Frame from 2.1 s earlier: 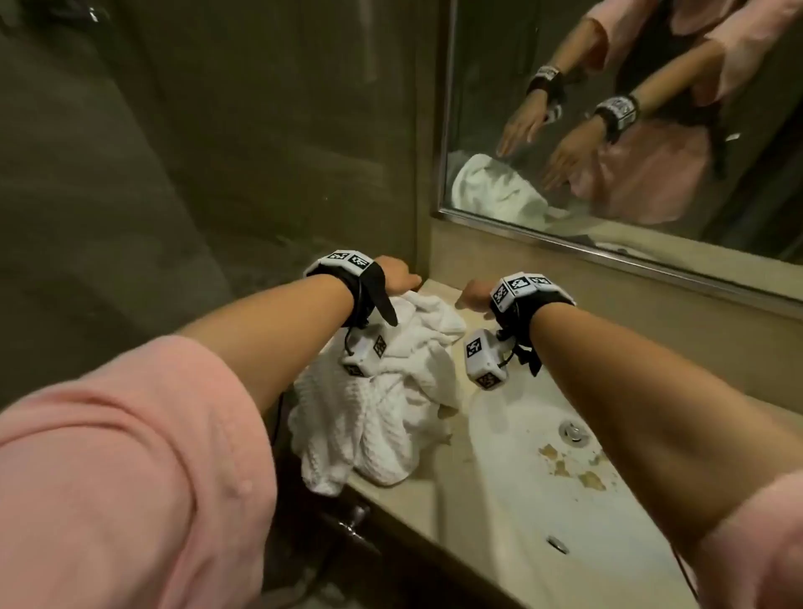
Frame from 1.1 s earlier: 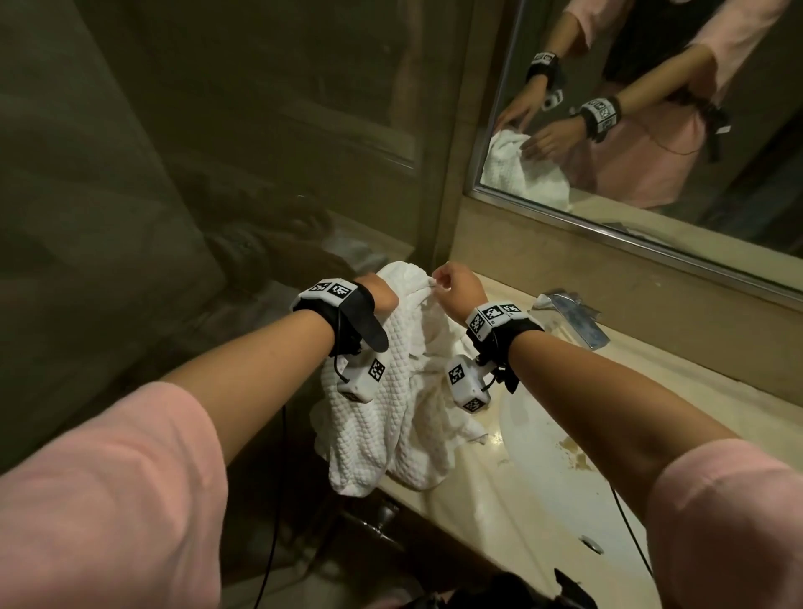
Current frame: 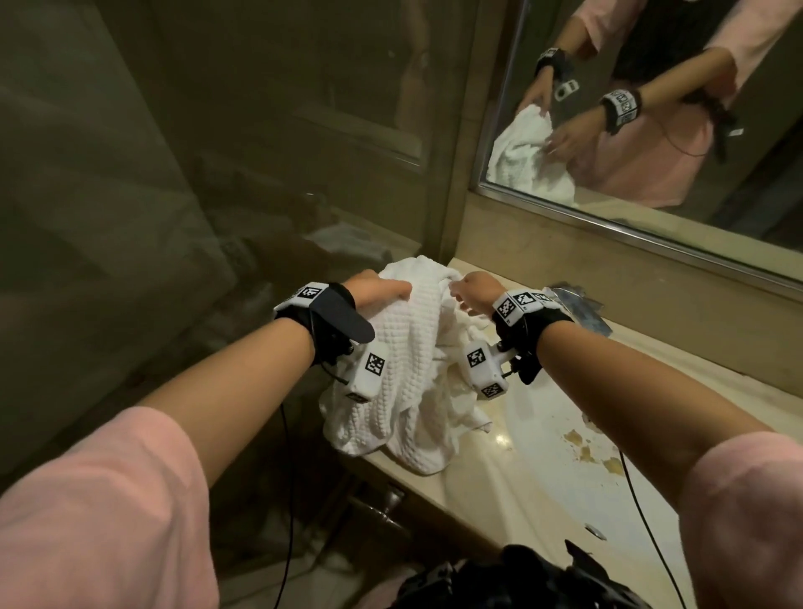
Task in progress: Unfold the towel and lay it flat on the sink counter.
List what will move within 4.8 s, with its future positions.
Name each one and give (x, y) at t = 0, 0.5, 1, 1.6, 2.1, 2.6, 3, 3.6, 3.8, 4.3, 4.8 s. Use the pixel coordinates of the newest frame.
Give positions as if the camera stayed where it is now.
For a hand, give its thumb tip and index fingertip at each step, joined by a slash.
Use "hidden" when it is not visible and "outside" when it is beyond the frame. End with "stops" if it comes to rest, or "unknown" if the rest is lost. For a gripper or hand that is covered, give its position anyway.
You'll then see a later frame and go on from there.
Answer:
white waffle-textured towel: (404, 352) (498, 300) (734, 337) outside outside outside outside outside outside hidden hidden
left hand: (413, 295)/(400, 303) (492, 231)/(523, 210) (714, 250)/(784, 221) outside outside outside outside outside unknown
right hand: (451, 285)/(454, 301) (558, 200)/(496, 226) (775, 236)/(766, 236) outside outside outside outside unknown

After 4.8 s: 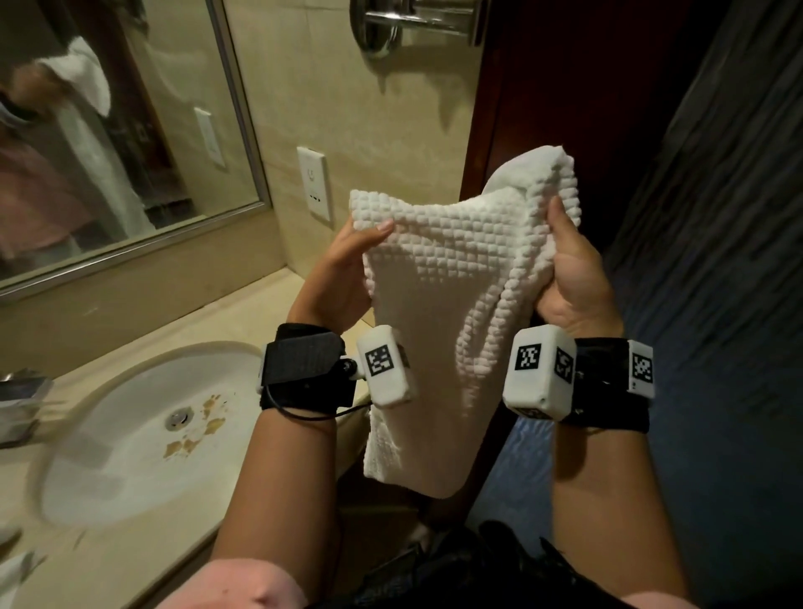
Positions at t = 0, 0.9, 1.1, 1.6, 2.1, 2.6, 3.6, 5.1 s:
white waffle-textured towel: (452, 314) (432, 357) (423, 360) (439, 361) (379, 352) (325, 330) (253, 402) (197, 356)
left hand: (397, 228)/(415, 220) (364, 262)/(358, 295) (399, 297)/(388, 321) (430, 309)/(442, 300) (311, 248)/(320, 258) (216, 187)/(225, 203) (95, 224)/(134, 244) (44, 262)/(57, 268)
right hand: (549, 194)/(512, 205) (486, 216)/(469, 215) (459, 222)/(440, 220) (463, 234)/(444, 227) (411, 246)/(397, 246) (394, 286)/(401, 265) (358, 358)/(351, 351) (306, 213)/(298, 196)

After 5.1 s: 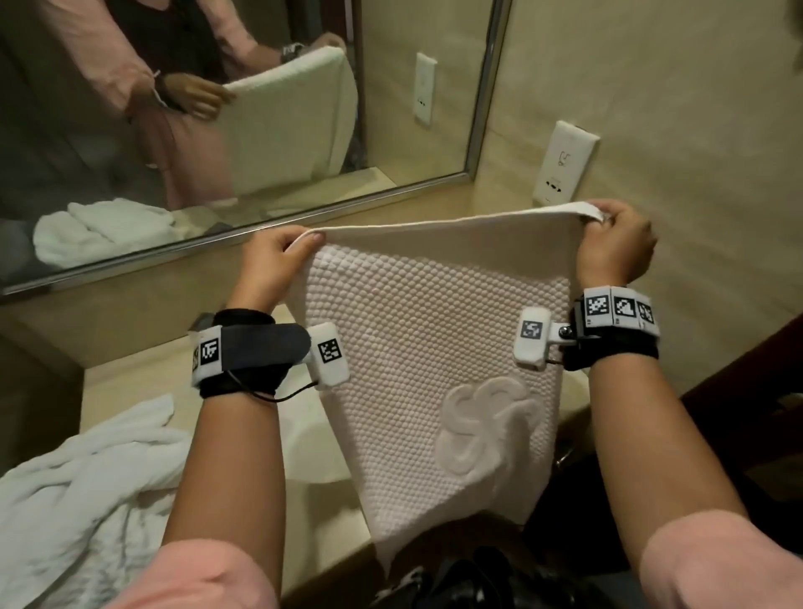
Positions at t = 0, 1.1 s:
white waffle-textured towel: (439, 370) (429, 352)
left hand: (322, 233)/(327, 240) (326, 269)/(324, 279)
right hand: (603, 226)/(591, 200) (455, 233)/(450, 237)

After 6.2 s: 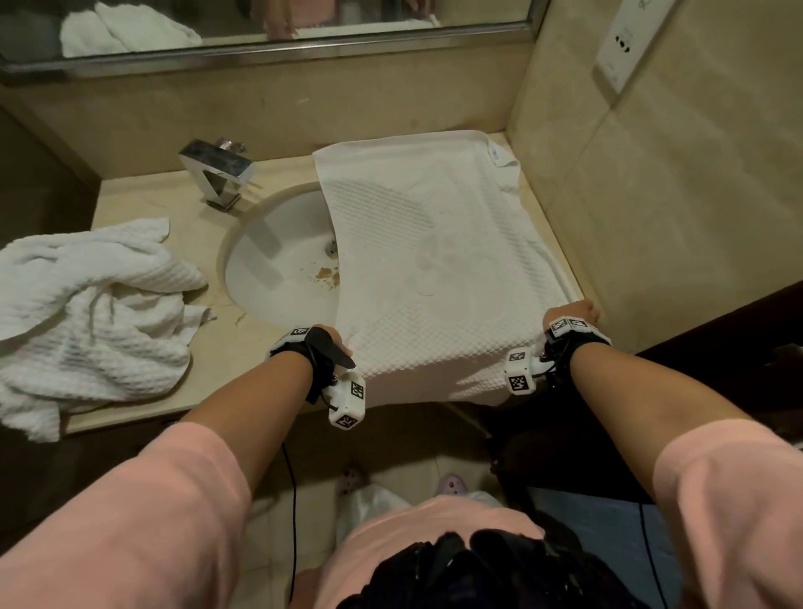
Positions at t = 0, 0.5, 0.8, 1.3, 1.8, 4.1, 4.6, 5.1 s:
left hand: (349, 362)/(339, 361) (347, 279)/(337, 281) unknown
right hand: (562, 316)/(580, 315) (531, 273)/(531, 272) unknown

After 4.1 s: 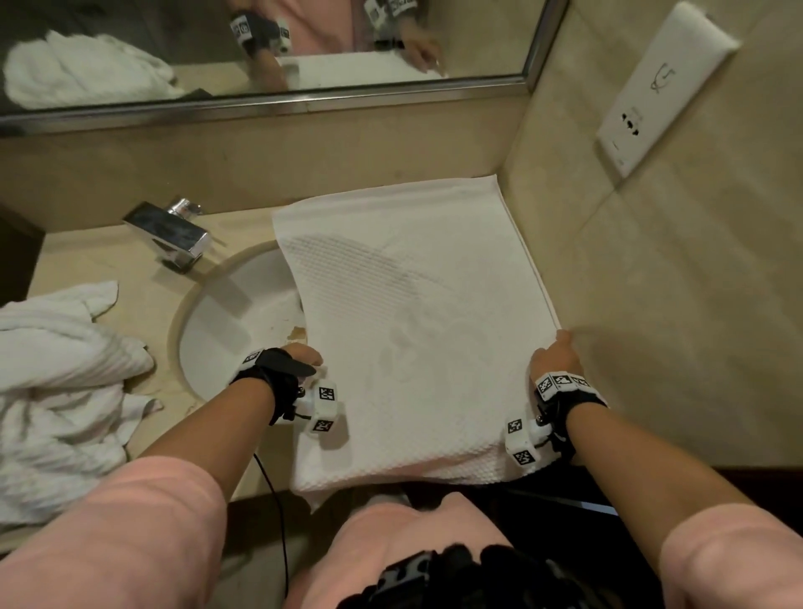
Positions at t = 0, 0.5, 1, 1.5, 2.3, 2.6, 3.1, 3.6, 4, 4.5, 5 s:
left hand: (323, 383)/(315, 369) (299, 362)/(294, 373) (282, 371)/(272, 372) (297, 339)/(293, 339) (319, 357)/(316, 356) (290, 399)/(298, 390) (295, 489)/(290, 509) (307, 493)/(295, 486) (320, 491)/(317, 492) (326, 497)/(328, 489) (322, 507)/(307, 504)
right hand: (546, 354)/(564, 336) (559, 359)/(582, 350) (563, 362)/(558, 368) (520, 317)/(523, 302) (561, 374)/(560, 359) (563, 434)/(571, 427) (541, 439)/(549, 422) (546, 443)/(546, 438) (560, 457)/(563, 459) (534, 486)/(551, 487) (543, 479)/(560, 488)

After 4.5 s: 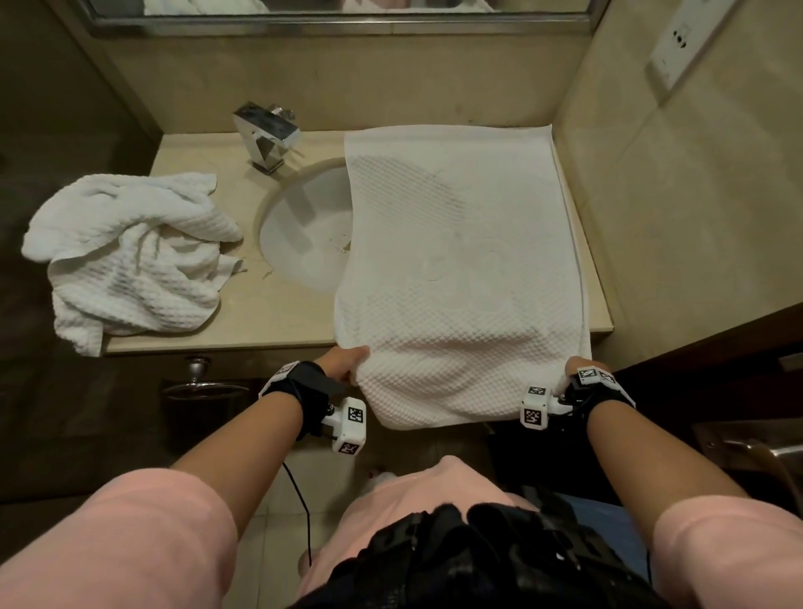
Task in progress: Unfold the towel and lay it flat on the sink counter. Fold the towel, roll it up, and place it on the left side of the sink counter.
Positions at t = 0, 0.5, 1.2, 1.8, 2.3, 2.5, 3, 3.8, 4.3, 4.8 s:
white waffle-textured towel: (462, 270) (462, 261) (460, 258) (462, 254) (464, 255) (466, 254) stops
left hand: (371, 352)/(371, 354) (365, 364)/(351, 367) (345, 376)/(334, 367) (356, 373)/(341, 369) (342, 349)/(343, 350) (345, 351)/(348, 355) (351, 338)/(355, 346) (318, 257)/(320, 262) (321, 237)/(322, 239) (338, 240)/(346, 242)
right hand: (549, 382)/(564, 387) (558, 376)/(573, 388) (553, 355)/(564, 342) (551, 358)/(572, 340) (526, 358)/(548, 338) (525, 366)/(564, 336) (541, 352)/(579, 327) (484, 251)/(478, 255) (369, 256)/(384, 261) (337, 279)/(365, 282)

